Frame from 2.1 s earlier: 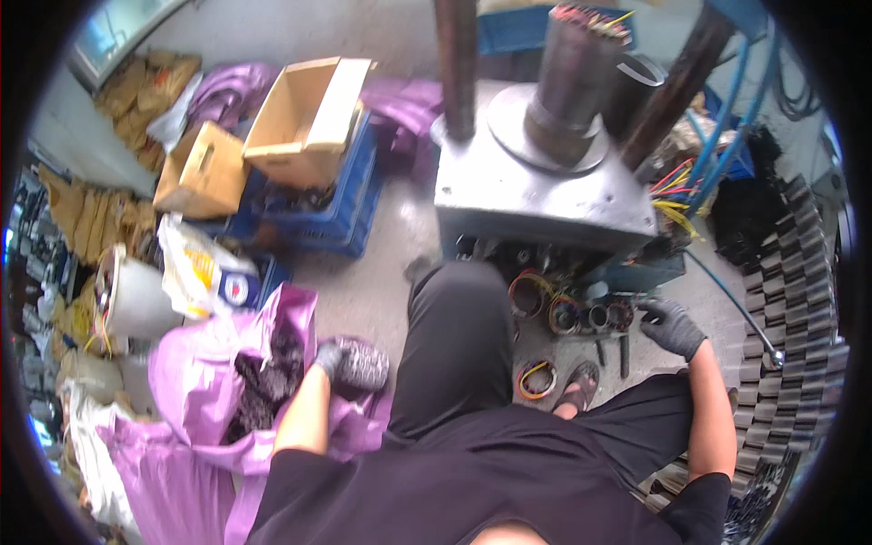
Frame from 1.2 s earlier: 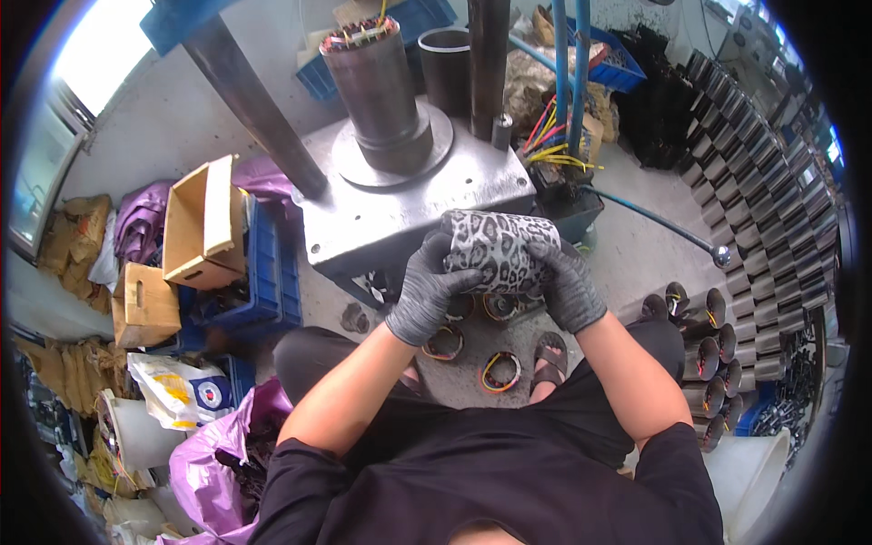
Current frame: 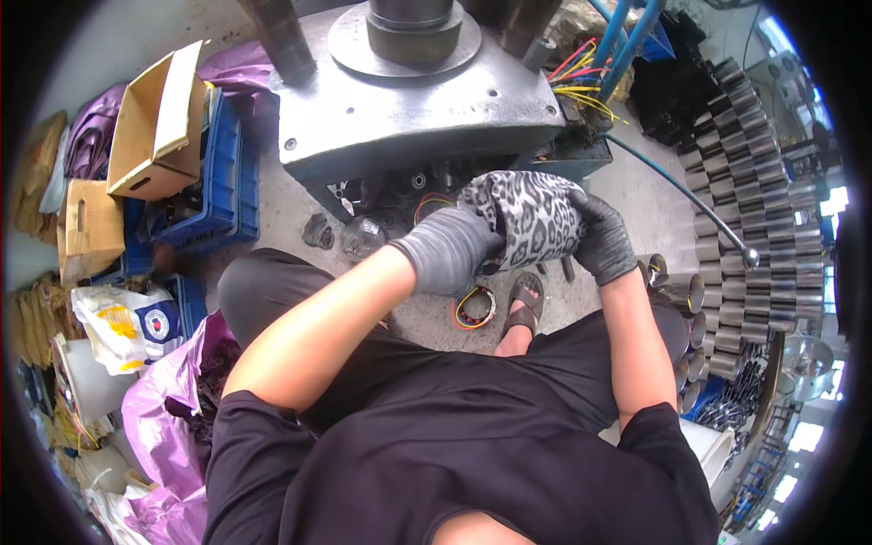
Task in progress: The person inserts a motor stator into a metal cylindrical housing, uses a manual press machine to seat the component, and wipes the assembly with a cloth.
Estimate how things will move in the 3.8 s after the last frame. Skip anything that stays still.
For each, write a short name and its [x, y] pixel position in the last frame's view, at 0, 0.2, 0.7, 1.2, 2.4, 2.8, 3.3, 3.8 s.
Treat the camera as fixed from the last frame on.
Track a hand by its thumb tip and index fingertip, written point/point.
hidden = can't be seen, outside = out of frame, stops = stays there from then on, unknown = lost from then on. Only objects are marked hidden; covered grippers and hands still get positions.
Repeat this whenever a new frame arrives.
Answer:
shiny steel cylindrical housing: [525, 218] [539, 201] [490, 251] hidden [483, 275] stops
grey leopard-print cloth: [525, 218] [540, 199] [476, 245] [466, 265] [601, 198] [589, 244] [599, 236] [582, 246]
purple woven sack of rags: [177, 409] [177, 409] [177, 409] [177, 409] [177, 409] [227, 416] [215, 412] [231, 413]
left hand: [472, 265]/[494, 244] [480, 233]/[493, 217] [456, 153]/[444, 145] [462, 177]/[442, 168] [214, 259]/[219, 245] [305, 377]/[307, 380] [269, 409]/[271, 415] [262, 415]/[264, 420]
right hand: [577, 191]/[551, 188] [596, 187]/[570, 181] [514, 245]/[510, 225] [491, 279]/[490, 268] [610, 162]/[601, 136] [591, 191]/[577, 183] [597, 182]/[583, 172] [578, 192]/[567, 184]

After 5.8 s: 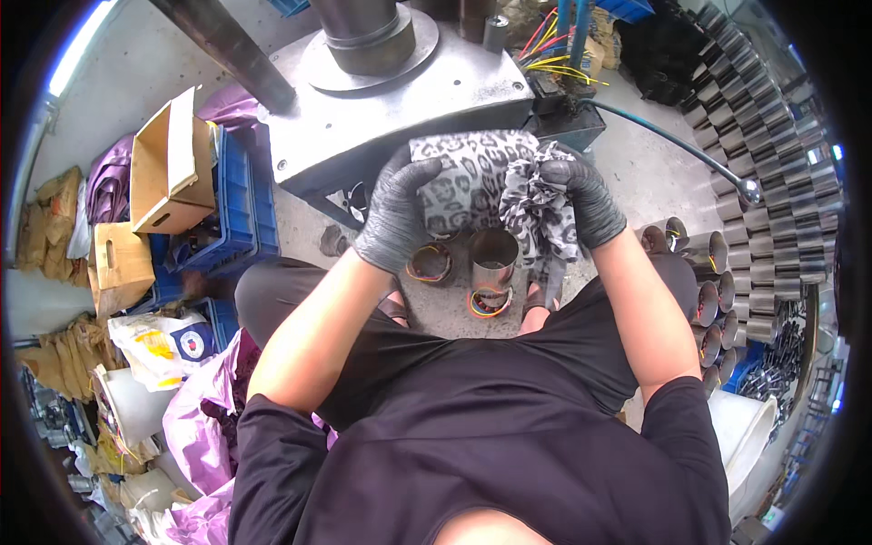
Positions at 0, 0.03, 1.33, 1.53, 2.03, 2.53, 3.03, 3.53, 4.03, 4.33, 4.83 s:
shiny steel cylindrical housing: [474, 181] [471, 187] [442, 191] [460, 188] [461, 198] [442, 262] [424, 317] stops
grey leopard-print cloth: [540, 211] [532, 212] [547, 197] [562, 198] [562, 205] [496, 269] [448, 231] [490, 228] [536, 174] [542, 173] [543, 170]
grey leopard-print cloth: [466, 177] [463, 185] [457, 190] [473, 187] [423, 170] [422, 223] [410, 228] [455, 206] [506, 160] [517, 158] [518, 157]
purple woven sack of rags: [211, 409] [211, 409] [211, 409] [211, 409] [211, 409] [211, 409] [211, 409] [211, 409] [211, 409] [211, 409] [246, 426]
left hand: [437, 166]/[446, 144] [433, 165]/[448, 155] [397, 204]/[392, 172] [414, 217]/[414, 194] [376, 175]/[369, 170] [399, 161]/[401, 165] [408, 165]/[409, 175] [450, 165]/[444, 162] [218, 217]/[231, 201] [336, 337]/[342, 337] [327, 397]/[330, 398]
right hand: [552, 169]/[523, 153] [540, 173]/[514, 160] [530, 149]/[512, 154] [533, 152]/[517, 155] [519, 167]/[511, 166] [432, 249]/[435, 232] [439, 234]/[422, 194] [463, 173]/[450, 164] [537, 123]/[523, 111] [548, 110]/[526, 107] [550, 113]/[528, 111]

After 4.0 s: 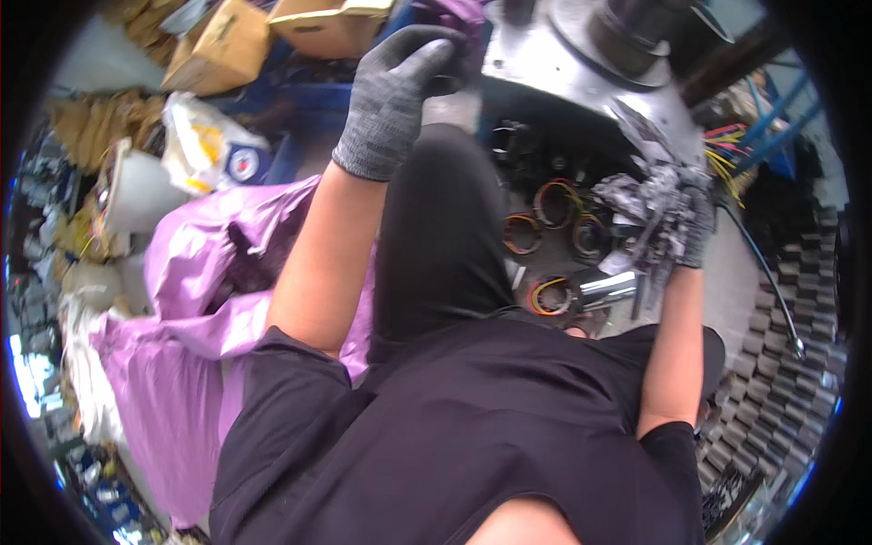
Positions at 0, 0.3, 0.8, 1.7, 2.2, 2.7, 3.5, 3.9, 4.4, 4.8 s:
shiny steel cylindrical housing: hidden hidden hidden hidden [396, 70] [649, 161] [625, 186] [627, 193] [610, 192] [603, 185]
grey leopard-print cloth: [661, 225] [665, 227] [666, 226] [649, 236] [639, 228] [634, 272] [637, 274] [647, 274] [625, 273] [616, 264]
grey leopard-print cloth: [646, 198] [654, 202] [655, 202] [640, 202] [633, 196] [606, 250] [604, 262] [613, 267] [598, 262] [587, 249]
grey leopard-print cloth: hidden hidden hidden [337, 318] [392, 71] [626, 159] [615, 188] [613, 192] [599, 193] [591, 184]
purple woven sack of rags: [232, 259] [232, 259] [253, 276] [259, 219] stops
left hand: [443, 50]/[461, 48] [396, 242]/[398, 246] [333, 292]/[334, 295] [346, 296]/[344, 294] [366, 68]/[369, 58] [629, 168]/[628, 129] [556, 179]/[557, 177] [581, 143]/[584, 149] [565, 139]/[576, 156] [573, 153]/[568, 149]
right hand: [687, 190]/[682, 174] [698, 187]/[684, 173] [697, 190]/[682, 176] [688, 197]/[681, 186] [695, 198]/[683, 168] [669, 207]/[654, 182] [675, 209]/[663, 204] [676, 211]/[666, 204] [650, 212]/[646, 204] [646, 207]/[638, 199]

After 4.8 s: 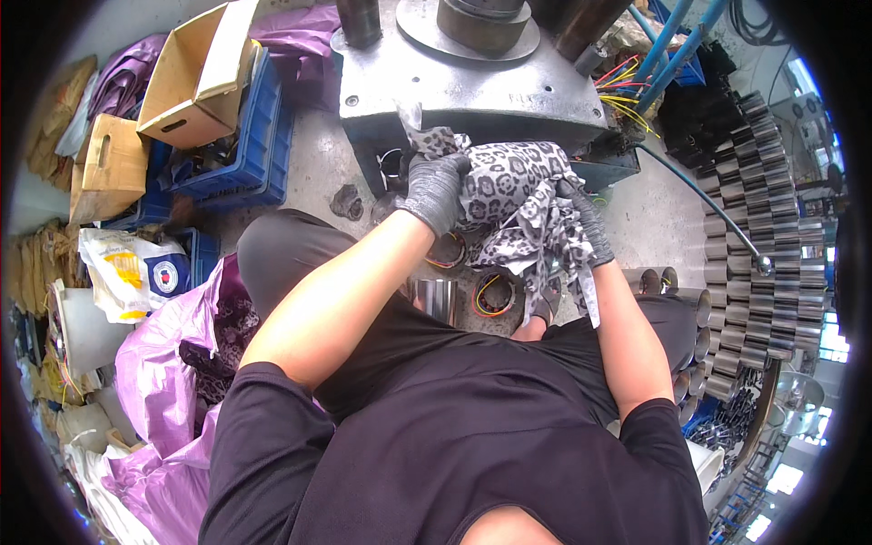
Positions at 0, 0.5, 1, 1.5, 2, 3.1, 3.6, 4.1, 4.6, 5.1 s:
shiny steel cylindrical housing: [550, 262] [550, 262] [550, 262] [550, 262] [550, 262] [543, 272] [544, 257] [531, 150] [536, 112] outside
shiny steel cylindrical housing: [511, 180] hidden hidden hidden [486, 262] stops
grey leopard-print cloth: [552, 245] [506, 284] [511, 269] [559, 171] [265, 297] [202, 387] [219, 370] hidden hidden hidden
grey leopard-print cloth: [518, 241] [494, 267] [502, 252] [555, 165] [263, 293] [202, 387] [219, 370] hidden hidden hidden
grey leopard-print cloth: [501, 177] [489, 204] [490, 196] [541, 143] [256, 285] [202, 387] [219, 370] hidden hidden hidden
blue press lever with metal ball knob: [706, 198] [706, 198] [706, 198] [706, 198] [706, 198] [706, 198] [706, 198] [706, 198] [706, 198] [700, 141]
purple woven sack of rags: [177, 352] [177, 352] [177, 352] [177, 352] [177, 352] [203, 400] [206, 384] [281, 374] stops
left hand: [470, 158]/[465, 154] [497, 205]/[490, 192] [471, 206]/[469, 190] [578, 215]/[577, 161] [249, 293]/[250, 274] [172, 378]/[164, 379] [187, 362]/[175, 355] [474, 224]/[487, 138] [498, 169]/[473, 133] outside
right hand: [564, 183]/[553, 177] [499, 237]/[506, 225] [505, 235]/[509, 217] [606, 165]/[590, 143] [616, 217]/[604, 194] [553, 256]/[554, 258] [545, 236]/[548, 227] [575, 222]/[582, 201] [751, 258]/[765, 250] [757, 126]/[790, 126]

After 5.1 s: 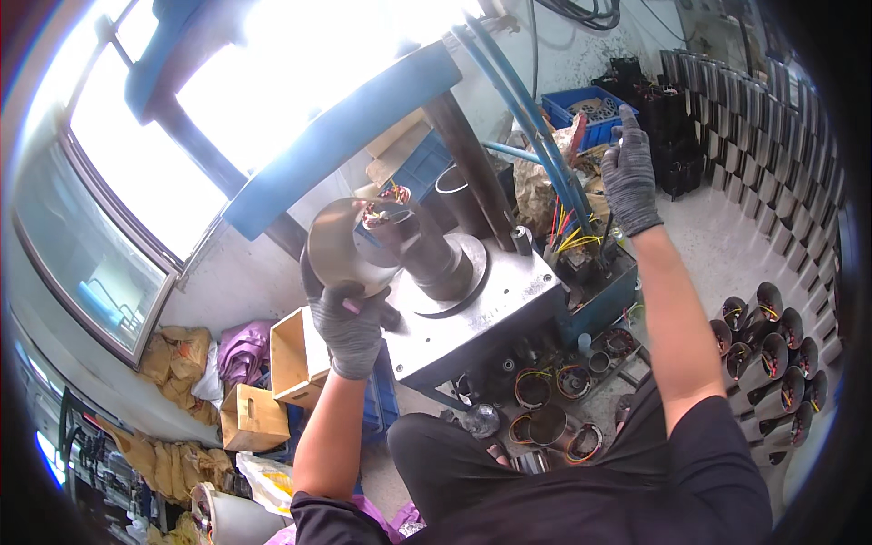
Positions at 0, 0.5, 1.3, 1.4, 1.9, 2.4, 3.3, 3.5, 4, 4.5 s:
shiny steel cylindrical housing: [354, 248] [367, 191] stops
blue press lever with metal ball knob: [610, 218] [610, 226] [613, 224] [611, 224] [626, 221] [627, 234] [633, 291] [631, 290] stops
left hand: [378, 290]/[355, 285] [391, 228]/[372, 227] [329, 172]/[324, 180] [331, 167]/[326, 178] [340, 167]/[334, 174] [427, 285]/[399, 275] [435, 286]/[408, 272] stops
right hand: [619, 150]/[624, 108] [609, 158]/[641, 122] [614, 158]/[638, 121] [614, 156]/[634, 121] [633, 145]/[628, 136] [643, 182]/[624, 143] [671, 349]/[690, 345] [670, 346]/[689, 343] [673, 341]/[686, 337] [676, 337]/[688, 333]

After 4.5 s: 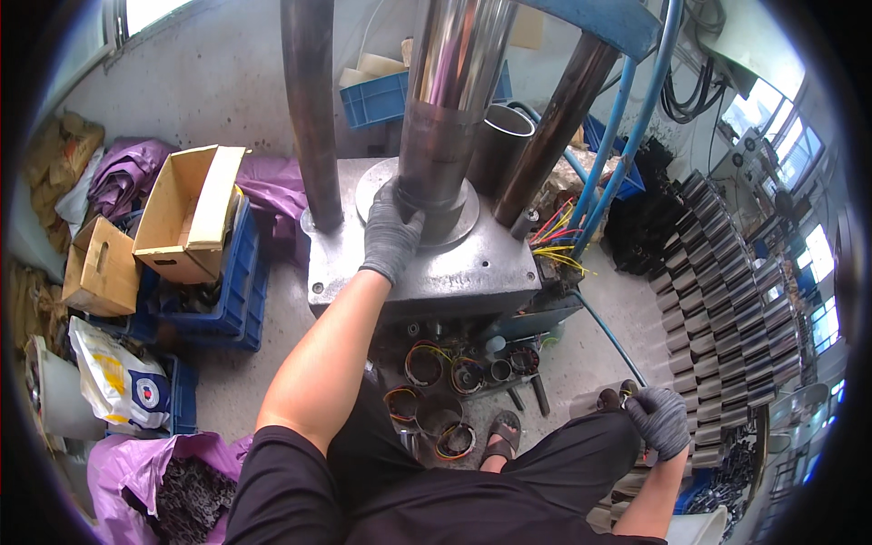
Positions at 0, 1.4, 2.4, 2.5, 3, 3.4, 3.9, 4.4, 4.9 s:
right hand: [630, 404]/[638, 405] [651, 393]/[643, 382] [631, 401]/[643, 404] [632, 401]/[643, 403] [633, 400]/[642, 401] [647, 397]/[640, 379] [643, 400]/[637, 391] stops

